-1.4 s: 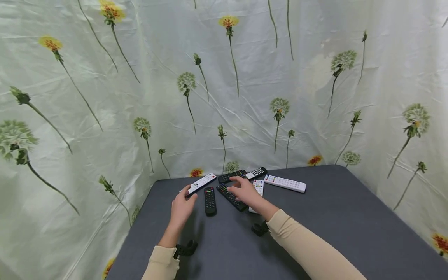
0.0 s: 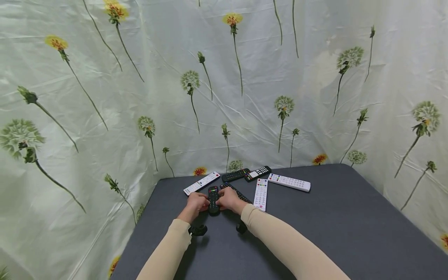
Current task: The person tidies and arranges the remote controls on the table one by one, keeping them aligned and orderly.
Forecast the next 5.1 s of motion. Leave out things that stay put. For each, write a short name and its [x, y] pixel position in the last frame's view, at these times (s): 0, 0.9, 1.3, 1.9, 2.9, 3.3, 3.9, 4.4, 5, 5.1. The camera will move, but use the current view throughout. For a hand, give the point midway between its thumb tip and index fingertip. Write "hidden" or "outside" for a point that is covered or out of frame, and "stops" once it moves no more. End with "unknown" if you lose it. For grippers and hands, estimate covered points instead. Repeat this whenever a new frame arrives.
black remote with rounded end: [214, 200] [211, 201] [203, 199] [185, 212] [173, 235] stops
left hand: [206, 202] [204, 200] [195, 200] [177, 212] [164, 235] [164, 235] [165, 234] [164, 233] [165, 215] [167, 206]
right hand: [215, 199] [212, 197] [206, 197] [190, 208] [176, 231] [175, 233] [175, 234] [175, 234] [180, 221] [182, 215]

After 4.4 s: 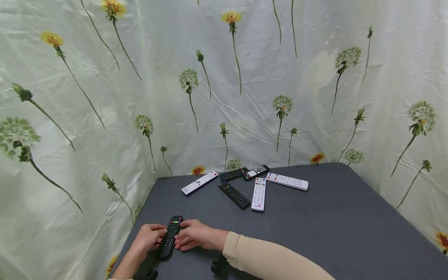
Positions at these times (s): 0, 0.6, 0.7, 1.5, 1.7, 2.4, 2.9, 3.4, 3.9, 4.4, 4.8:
white remote with red button: [200, 183] [200, 183] [200, 183] [200, 183] [200, 183] [201, 184] [203, 187] [202, 188] [199, 186] [194, 191] [192, 198]
left hand: [162, 233] [163, 214] [166, 206] [181, 176] [186, 176] [190, 181] [195, 190] [195, 190] [193, 188] [187, 192] [185, 197]
right hand: [173, 234] [179, 220] [181, 214] [194, 181] [199, 180] [203, 185] [206, 189] [206, 190] [204, 187] [199, 191] [197, 197]

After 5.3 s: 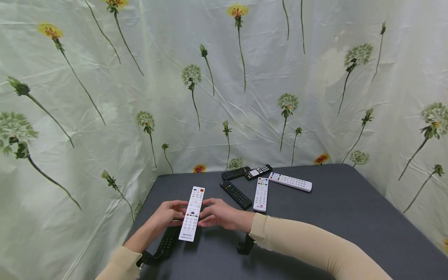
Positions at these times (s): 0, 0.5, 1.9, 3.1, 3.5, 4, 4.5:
white remote with red button: [192, 213] [192, 231] [190, 241] [196, 231] stops
left hand: [183, 211] [181, 227] [182, 234] [190, 206] [202, 193] [214, 185] [222, 188]
right hand: [198, 211] [197, 227] [193, 237] [203, 215] [214, 198] [228, 183] [235, 180]

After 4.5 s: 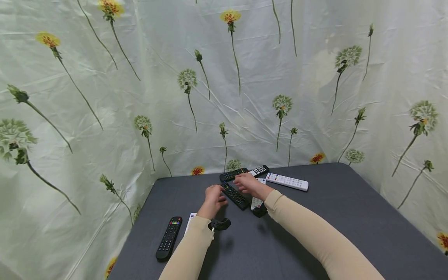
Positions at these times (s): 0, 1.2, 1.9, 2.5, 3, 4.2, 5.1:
long rectangular black remote: [234, 195] [233, 194] [234, 195] [231, 197] [226, 199] [215, 230] [212, 241]
left hand: [220, 190] [223, 192] [226, 195] [223, 194] [217, 197] [203, 222] [202, 231]
right hand: [232, 180] [234, 188] [235, 191] [232, 191] [228, 194] [218, 227] [217, 237]

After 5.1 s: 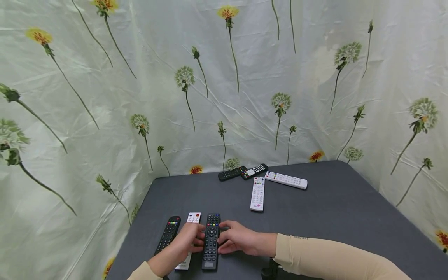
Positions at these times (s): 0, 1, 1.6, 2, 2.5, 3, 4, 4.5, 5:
left hand: [201, 231] [203, 230] [205, 215] [210, 192] [214, 173] [218, 166] [224, 174] [229, 180] [230, 177]
right hand: [216, 237] [218, 237] [221, 224] [225, 199] [229, 178] [232, 172] [235, 175] stops

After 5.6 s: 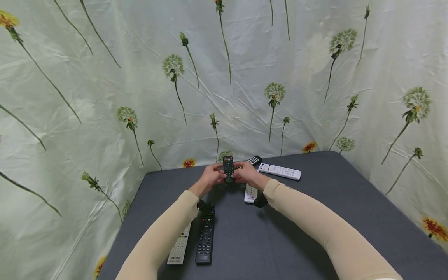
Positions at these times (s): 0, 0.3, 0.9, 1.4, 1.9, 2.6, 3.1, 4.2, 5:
short rounded black remote: [228, 169] [229, 172] [227, 188] [228, 204] [229, 219] [229, 229] stops
left hand: [223, 171] [223, 174] [220, 189] [218, 203] [219, 215] [221, 222] [221, 222] [225, 193] [241, 179]
right hand: [231, 170] [231, 173] [232, 186] [234, 201] [235, 215] [236, 226] [236, 228] [243, 194] [256, 180]

